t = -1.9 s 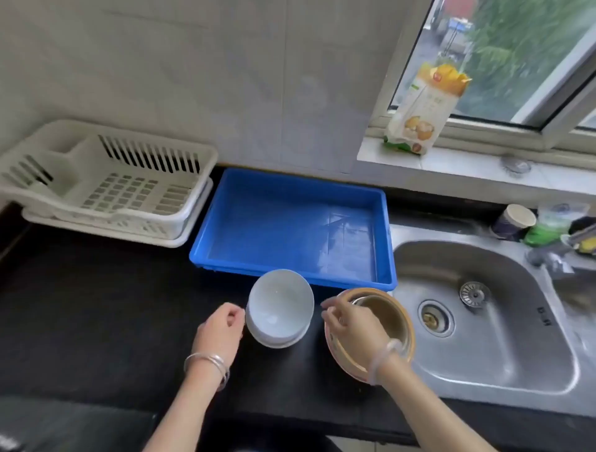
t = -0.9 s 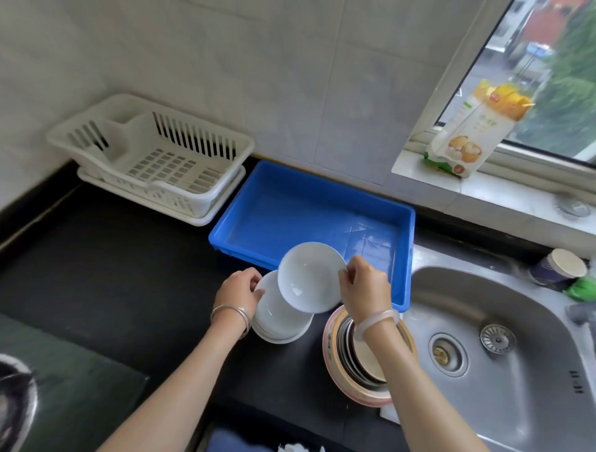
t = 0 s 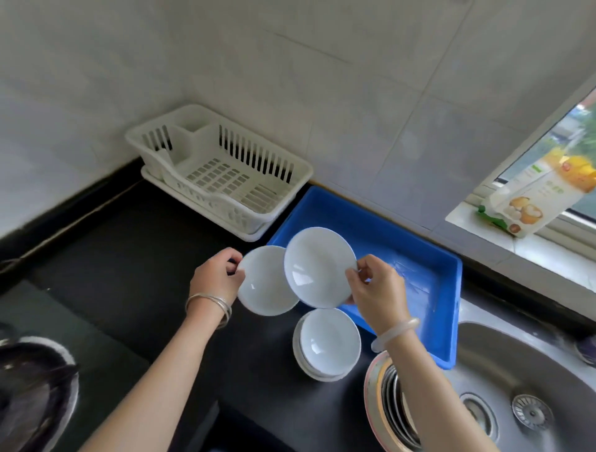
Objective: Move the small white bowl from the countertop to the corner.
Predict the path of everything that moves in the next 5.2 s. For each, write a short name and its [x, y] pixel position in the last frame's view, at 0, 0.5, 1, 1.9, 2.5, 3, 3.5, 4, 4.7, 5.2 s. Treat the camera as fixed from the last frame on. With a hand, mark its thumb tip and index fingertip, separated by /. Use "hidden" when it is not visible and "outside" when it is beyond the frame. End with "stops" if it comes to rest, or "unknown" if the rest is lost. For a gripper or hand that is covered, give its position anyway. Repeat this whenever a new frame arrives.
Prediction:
small white bowl: [320, 267] [193, 228] [147, 205] [135, 198] [124, 192] stops
small white bowl: [267, 281] [140, 255] [87, 233] [86, 226] [80, 224] stops
small white bowl: [330, 341] [330, 341] [330, 341] [330, 341] [330, 341] [330, 341] [330, 341] [325, 342] [354, 330] [321, 286]
small white bowl: hidden hidden hidden hidden hidden hidden hidden hidden [330, 350] [264, 296]
left hand: [242, 267]/[247, 262] [107, 263]/[106, 247] [68, 250]/[59, 242] [75, 244]/[62, 239] [75, 242]/[59, 239] [112, 252]/[108, 247] [279, 307]/[283, 299] [297, 327]/[304, 315] [304, 321]/[307, 318] [235, 289]/[236, 279]
right hand: [352, 271]/[355, 281] [223, 226]/[224, 230] [171, 212]/[170, 207] [152, 206]/[160, 199] [142, 199]/[152, 195] [163, 202]/[159, 206] [324, 291]/[316, 290] [355, 325]/[358, 328] [385, 326]/[389, 328] [346, 287]/[345, 279]

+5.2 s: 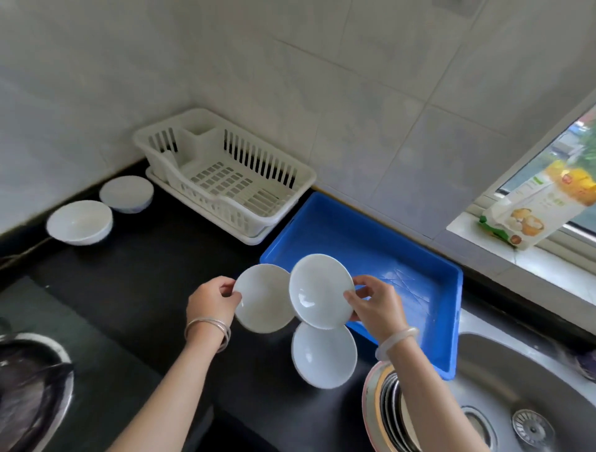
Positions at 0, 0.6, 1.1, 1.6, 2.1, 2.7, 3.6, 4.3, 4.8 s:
small white bowl: [321, 291] [203, 243] [180, 231] [177, 229] [166, 219] stops
small white bowl: [264, 298] [137, 267] [118, 250] stops
small white bowl: [324, 354] [324, 354] [324, 354] [324, 354] [324, 354] [324, 354] [324, 354] [324, 346] [337, 325]
wider white bowl: hidden hidden hidden hidden hidden hidden hidden [299, 368] [309, 353]
left hand: [236, 291]/[237, 281] [108, 281]/[107, 273] [94, 267]/[89, 261] [97, 268]/[90, 266] [100, 268]/[94, 267] [104, 270]/[96, 270] [292, 336]/[294, 325] [295, 352]/[293, 339] [287, 351]/[285, 331]
right hand: [347, 292]/[346, 285] [226, 247]/[227, 240] [201, 238]/[203, 231] [193, 238]/[200, 230] [179, 229]/[189, 221] [181, 226]/[186, 224] [346, 333]/[340, 328] [360, 333]/[360, 331] [366, 324]/[368, 325]

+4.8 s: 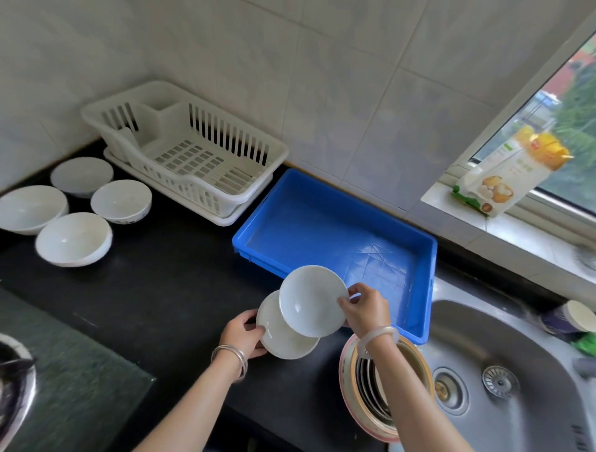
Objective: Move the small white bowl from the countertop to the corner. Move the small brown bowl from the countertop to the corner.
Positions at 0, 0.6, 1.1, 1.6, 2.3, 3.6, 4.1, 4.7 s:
small white bowl: [314, 301] [214, 254] [179, 236] [173, 230] [166, 226] stops
wider white bowl: [285, 330] [157, 284] [121, 280] [124, 275] [122, 274] stops
small brown bowl: hidden hidden hidden hidden hidden [403, 384] [424, 379] [430, 328]
small brown bowl: hidden hidden hidden hidden hidden hidden [393, 389] [388, 356]
left hand: [264, 330]/[261, 310] [131, 306]/[122, 291] [96, 307]/[87, 294] [103, 299]/[92, 289] [108, 298]/[94, 290] [378, 357]/[379, 355] [382, 358]/[382, 362] [361, 330]/[362, 340]
right hand: [341, 297]/[342, 298] [240, 255]/[241, 248] [203, 245]/[203, 237] [190, 239]/[195, 234] [184, 236]/[188, 238] [423, 363]/[425, 364] [446, 366]/[452, 368] [453, 332]/[449, 329]

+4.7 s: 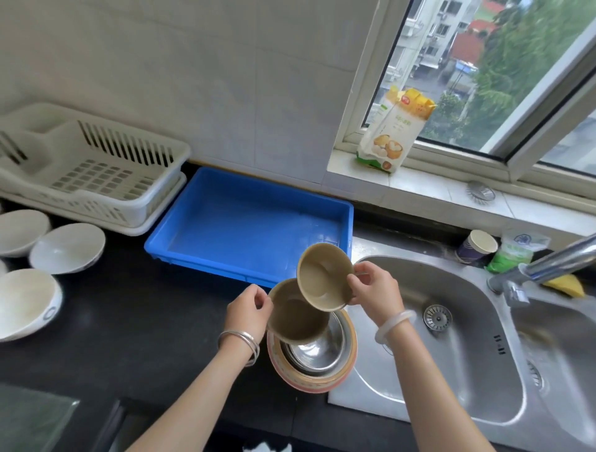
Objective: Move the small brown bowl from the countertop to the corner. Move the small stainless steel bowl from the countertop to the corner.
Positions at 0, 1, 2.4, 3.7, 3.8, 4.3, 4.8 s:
small brown bowl: [325, 277] [124, 270] [114, 273] stops
small brown bowl: [296, 312] [85, 324] [77, 327] stops
small stainless steel bowl: [317, 349] [317, 349] [317, 349] [315, 337] [316, 335] [336, 319] [336, 304]
small stainless steel bowl: hidden hidden hidden hidden hidden [309, 350] [297, 321]
left hand: [269, 296]/[269, 304] [53, 344]/[50, 346] [92, 336]/[94, 324] [287, 328]/[289, 313] [285, 328]/[288, 312] [293, 321]/[294, 321] [272, 313]/[273, 312]
right hand: [351, 276]/[347, 274] [156, 270]/[153, 268] [197, 265]/[190, 270] [334, 316]/[335, 314] [338, 313]/[341, 315] [360, 311]/[366, 316] [358, 298]/[356, 296]

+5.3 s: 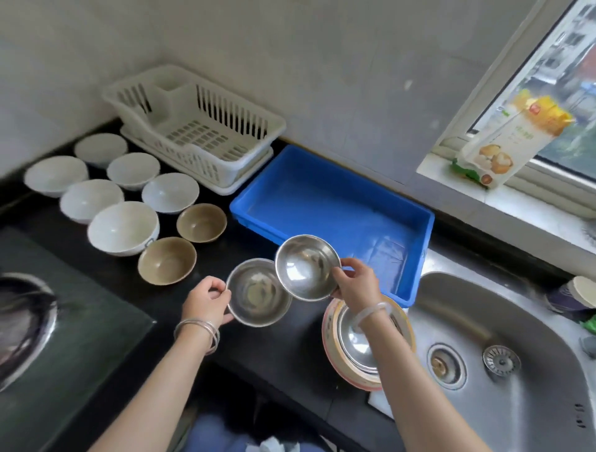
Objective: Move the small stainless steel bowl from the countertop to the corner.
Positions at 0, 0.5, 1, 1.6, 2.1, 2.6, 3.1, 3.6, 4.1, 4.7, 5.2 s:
small stainless steel bowl: [308, 267] [248, 254] [239, 251] stops
small stainless steel bowl: [258, 293] [212, 299] [210, 299] [210, 299] [203, 297] stops
small stainless steel bowl: [365, 340] [365, 340] [365, 340] [365, 340] [365, 340] [365, 340] [375, 335] [375, 333] [375, 334] [383, 330] [406, 330]
left hand: [228, 292]/[228, 293] [182, 302]/[183, 296] [176, 301]/[179, 294] [171, 298]/[175, 290] [262, 286]/[267, 279] [346, 320]/[345, 302] [345, 326]/[345, 310] [346, 321]/[344, 313] [345, 323]/[343, 312] [345, 322]/[342, 312] [345, 309]/[345, 295]
right hand: [335, 268]/[333, 267] [275, 257]/[273, 254] [261, 259]/[263, 255] [264, 254]/[262, 256] [345, 279]/[341, 280] [379, 340]/[402, 324] [409, 336]/[409, 329] [412, 328]/[409, 331] [402, 331]/[408, 326] [411, 328]/[410, 329] [430, 336]/[431, 342]

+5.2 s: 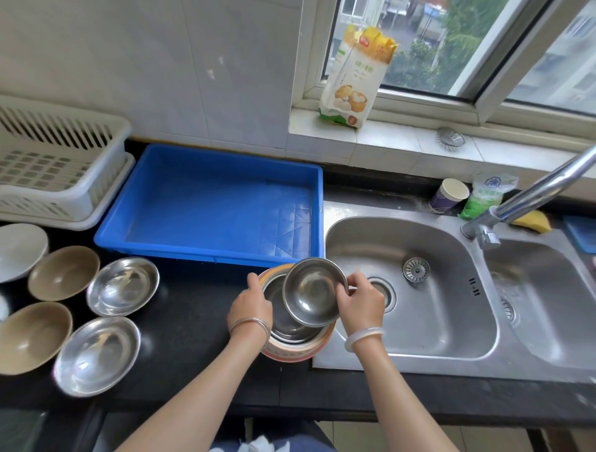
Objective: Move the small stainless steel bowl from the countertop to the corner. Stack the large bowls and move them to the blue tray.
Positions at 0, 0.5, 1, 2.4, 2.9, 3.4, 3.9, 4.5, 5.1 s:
small stainless steel bowl: [315, 292] [324, 274] [224, 268] [187, 284] stops
wider stainless steel bowl: [287, 317] [283, 300] [195, 337] [171, 355] stops
large orange-rimmed bowl: [294, 311] [294, 311] [294, 311] [294, 311] [294, 311] [281, 309] [272, 307] [356, 328] [361, 351]
left hand: [259, 296]/[256, 281] [251, 273]/[253, 277] [156, 324]/[163, 314] [147, 332]/[162, 316] [188, 295]/[196, 288] [242, 295]/[246, 294] [234, 286]/[239, 287] [323, 296]/[320, 294] [330, 322]/[330, 318]
right hand: [341, 285]/[342, 290] [345, 269]/[344, 265] [256, 257]/[250, 260] [212, 278]/[217, 275] [309, 281]/[309, 269] [318, 302]/[318, 304] [314, 306]/[311, 318] [397, 336]/[392, 339] [396, 358]/[395, 358]

